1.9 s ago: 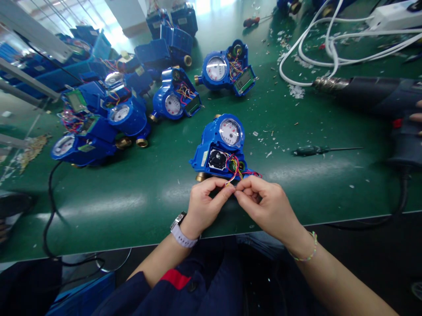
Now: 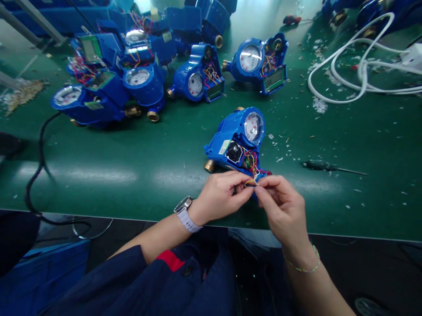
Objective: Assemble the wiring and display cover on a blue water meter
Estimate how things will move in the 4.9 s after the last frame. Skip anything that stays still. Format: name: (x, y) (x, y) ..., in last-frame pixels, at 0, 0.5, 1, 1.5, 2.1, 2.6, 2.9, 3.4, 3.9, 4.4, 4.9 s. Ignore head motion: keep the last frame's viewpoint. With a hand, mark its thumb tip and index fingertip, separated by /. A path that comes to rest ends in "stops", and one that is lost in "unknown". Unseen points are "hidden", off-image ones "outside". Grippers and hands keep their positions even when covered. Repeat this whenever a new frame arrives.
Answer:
left hand: (251, 188)/(253, 188) (250, 187)/(248, 191) (252, 188)/(249, 190) (249, 188)/(248, 191) (253, 190)/(249, 190) (253, 189)/(248, 190) (250, 189)/(247, 191) (243, 189)/(243, 191) (249, 188)/(246, 191) (251, 191)/(247, 187) (250, 186)/(247, 191)
right hand: (258, 188)/(257, 190) (260, 183)/(260, 187) (259, 187)/(258, 189) (254, 188)/(255, 190) (256, 184)/(258, 186) (254, 185)/(257, 186) (254, 184)/(258, 186) (259, 182)/(264, 184) (255, 186)/(255, 185) (258, 182)/(259, 189) (255, 183)/(254, 189)

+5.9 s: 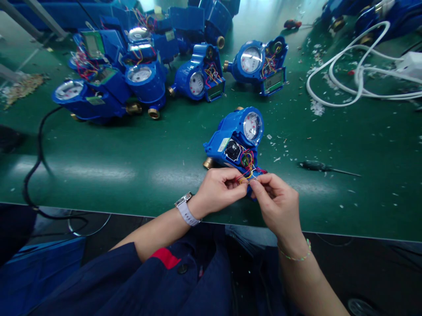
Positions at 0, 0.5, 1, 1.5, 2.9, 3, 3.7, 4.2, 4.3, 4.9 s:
right hand: (251, 181)/(251, 187) (252, 182)/(252, 186) (254, 180)/(253, 185) (253, 179)/(252, 184) (252, 182)/(249, 184) (253, 181)/(249, 183) (254, 184)/(255, 185) (253, 181)/(254, 186) (254, 180)/(254, 185) (265, 182)/(264, 186)

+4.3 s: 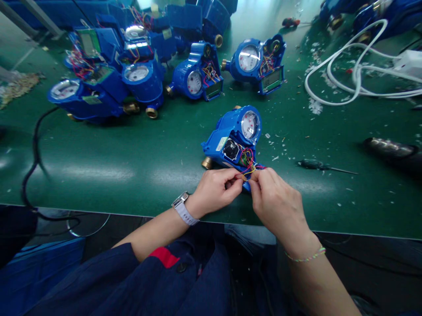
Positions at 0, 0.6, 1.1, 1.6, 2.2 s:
left hand: (240, 181)/(243, 185) (241, 181)/(243, 185) (251, 185)/(250, 179) (249, 181)/(247, 183) (249, 186)/(250, 183)
right hand: (252, 179)/(253, 184) (263, 181)/(262, 185) (265, 184)/(261, 183) (254, 183)/(253, 184) (256, 182)/(255, 186)

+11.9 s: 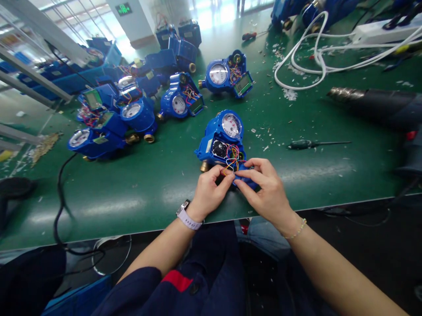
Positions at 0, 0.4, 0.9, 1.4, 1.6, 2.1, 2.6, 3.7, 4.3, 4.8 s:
left hand: (233, 175)/(231, 179) (229, 173)/(229, 171) (212, 170)/(212, 179) (237, 166)/(244, 162) (235, 166)/(239, 163) (238, 169)/(234, 168) (236, 166)/(233, 168) stops

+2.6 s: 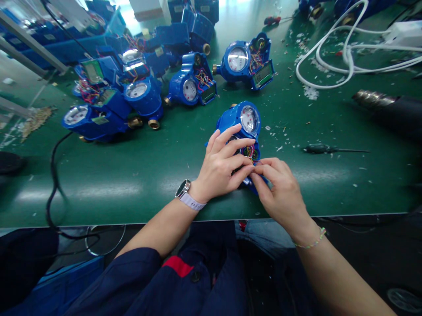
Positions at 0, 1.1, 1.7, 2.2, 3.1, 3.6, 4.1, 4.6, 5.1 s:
left hand: (253, 166)/(248, 167) (251, 164)/(249, 166) (252, 164)/(249, 166) (252, 164)/(249, 166) (252, 164)/(249, 166) (252, 163)/(249, 165) (252, 163)/(249, 165) (251, 164)/(248, 165) (241, 161)/(241, 155)

